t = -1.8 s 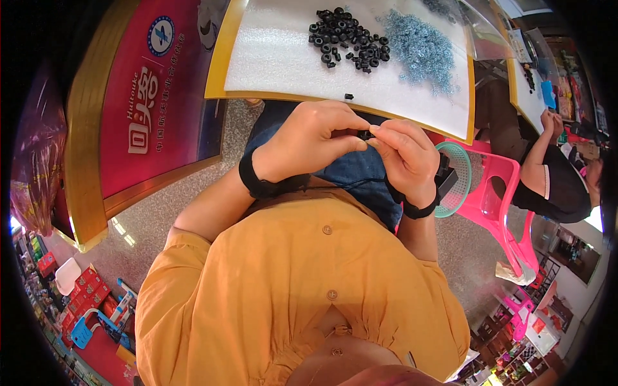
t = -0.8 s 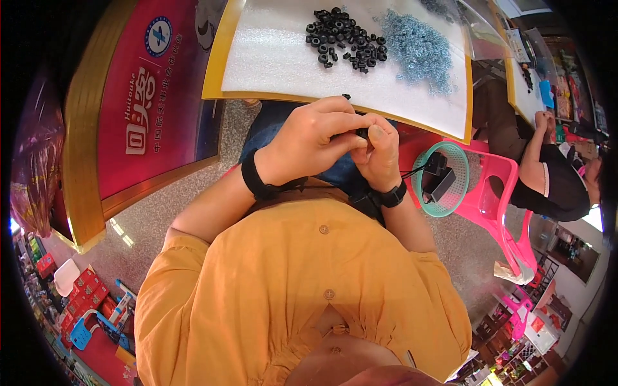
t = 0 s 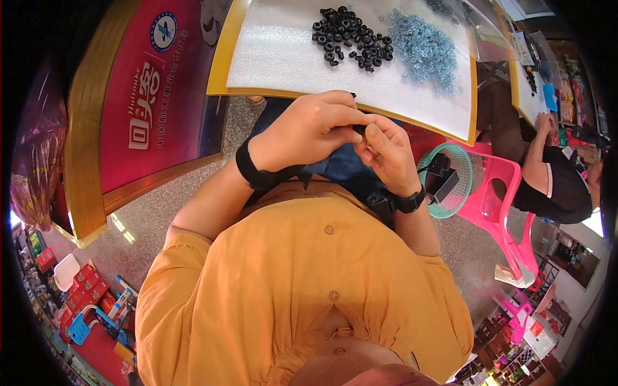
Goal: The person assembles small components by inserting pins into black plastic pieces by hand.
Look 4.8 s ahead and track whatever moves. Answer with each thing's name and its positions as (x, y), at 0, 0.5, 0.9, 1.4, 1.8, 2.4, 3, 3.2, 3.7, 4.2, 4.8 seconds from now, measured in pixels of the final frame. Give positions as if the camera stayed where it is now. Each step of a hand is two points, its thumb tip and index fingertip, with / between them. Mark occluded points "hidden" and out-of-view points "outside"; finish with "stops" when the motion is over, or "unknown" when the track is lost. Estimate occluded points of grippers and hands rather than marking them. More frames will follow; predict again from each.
small black plastic insert: (353, 95) (353, 95) (353, 95) (353, 95) (353, 95) (353, 95) (353, 95) (353, 95) (382, 79) stops
black plastic ring piece: hidden hidden hidden hidden (364, 23) (365, 102) (351, 92) (323, 64) (349, 84) (358, 102) (364, 112)
left hand: (355, 136)/(369, 119) (363, 129)/(376, 111) (362, 125)/(369, 96) (359, 116)/(363, 100) (353, 106)/(359, 92) (359, 111)/(364, 90) (348, 99)/(351, 81) (326, 77)/(328, 59) (342, 83)/(352, 83) (345, 83)/(350, 108) (354, 107)/(366, 107)
right hand: (372, 123)/(352, 121) (383, 116)/(357, 117) (466, 2)/outside (366, 19)/(367, 18) (368, 24)/(371, 22) (375, 96)/(359, 100) (379, 105)/(363, 110) (367, 99)/(365, 92) (379, 87)/(381, 73) (359, 111)/(357, 93) (368, 120)/(365, 102)

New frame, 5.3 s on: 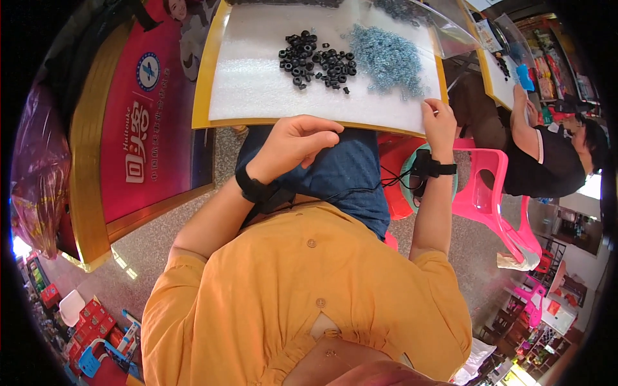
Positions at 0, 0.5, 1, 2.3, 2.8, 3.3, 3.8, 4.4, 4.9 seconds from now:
small black plastic insert: (346, 91) (346, 91) (346, 91) (357, 123) (354, 129) (345, 132) (343, 135) hidden hidden
left hand: (333, 138)/(339, 131) (341, 153)/(341, 132) (341, 155)/(341, 135) (335, 137)/(339, 119) (335, 138)/(340, 120) (337, 144)/(341, 123) (336, 145)/(338, 126) (337, 147)/(343, 127) (337, 158)/(342, 138)
right hand: (427, 102)/(428, 100) (348, 143)/(345, 135) (344, 138)/(339, 138) (361, 128)/(359, 116) (357, 135)/(356, 123) (348, 138)/(348, 127) (345, 140)/(343, 130) (347, 136)/(338, 130) (343, 139)/(338, 146)

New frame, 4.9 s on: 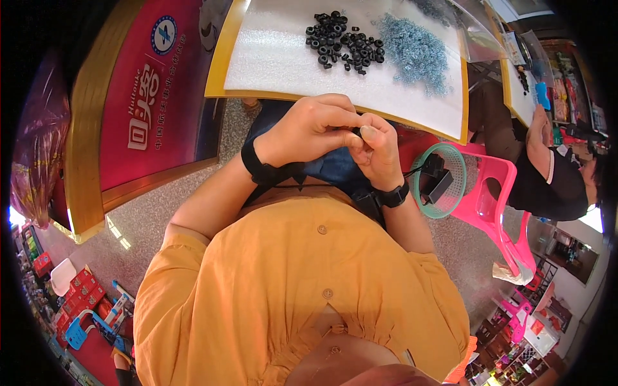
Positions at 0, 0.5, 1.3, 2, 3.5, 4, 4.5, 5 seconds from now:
left hand: (357, 144)/(365, 124) (357, 139)/(368, 119) (355, 134)/(366, 114) (359, 137)/(369, 116) (341, 94)/(345, 86) (341, 99)/(347, 91) stops
right hand: (365, 125)/(358, 132) (377, 123)/(352, 123) (375, 118)/(348, 119) (377, 126)/(354, 123) (367, 52)/(369, 52) (422, 85)/(422, 79) (453, 75)/(453, 77) (390, 84)/(385, 80)

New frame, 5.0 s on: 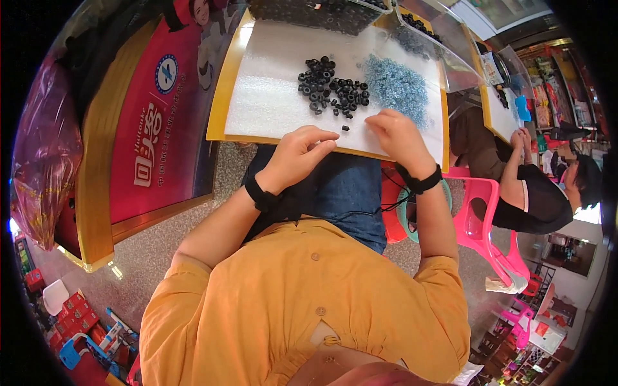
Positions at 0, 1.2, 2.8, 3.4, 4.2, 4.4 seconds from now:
small black plastic insert: (346, 128) (346, 128) (346, 128) (346, 128) (350, 124) (370, 139)
black plastic ring piece: hidden (358, 147) (343, 146) (345, 155) (336, 147) (341, 150)
left hand: (333, 144)/(335, 138) (343, 158)/(351, 138) (339, 149)/(346, 137) (341, 152)/(349, 149) (337, 153)/(339, 147) (341, 155)/(344, 147)
right hand: (375, 124)/(371, 120) (366, 139)/(353, 144) (354, 145)/(352, 139) (349, 160)/(348, 147) (353, 130)/(352, 126) (377, 136)/(366, 128)

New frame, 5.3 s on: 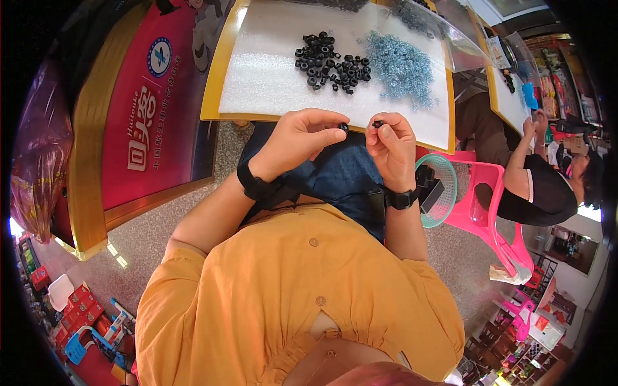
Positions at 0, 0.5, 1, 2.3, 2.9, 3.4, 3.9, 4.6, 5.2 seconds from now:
small black plastic insert: (378, 124) (369, 127) (356, 130) (354, 131) stops
right hand: (383, 126)/(379, 118) (375, 130)/(367, 119) (361, 134)/(353, 121) (359, 139)/(357, 123) (354, 139)/(355, 128) (346, 145)/(352, 130) (356, 140)/(361, 128) (356, 140)/(360, 131) (354, 141)/(358, 133)

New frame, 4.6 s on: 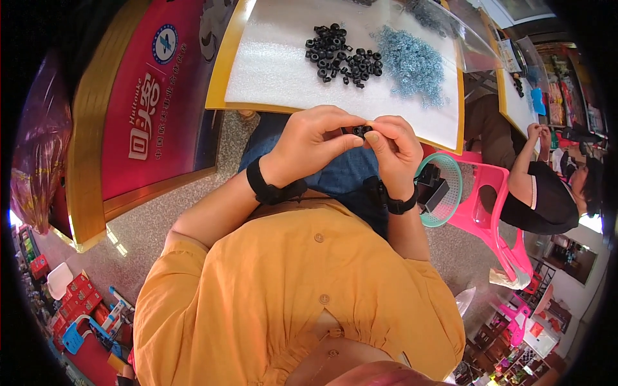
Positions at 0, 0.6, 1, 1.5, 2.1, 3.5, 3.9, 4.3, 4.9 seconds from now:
right hand: (366, 135)/(370, 126) (364, 136)/(368, 128) (367, 135)/(369, 126) (365, 134)/(368, 125) (363, 138)/(369, 127) (364, 130)/(352, 138) (380, 131)/(348, 132) (371, 126)/(348, 130) (374, 124)/(349, 128)

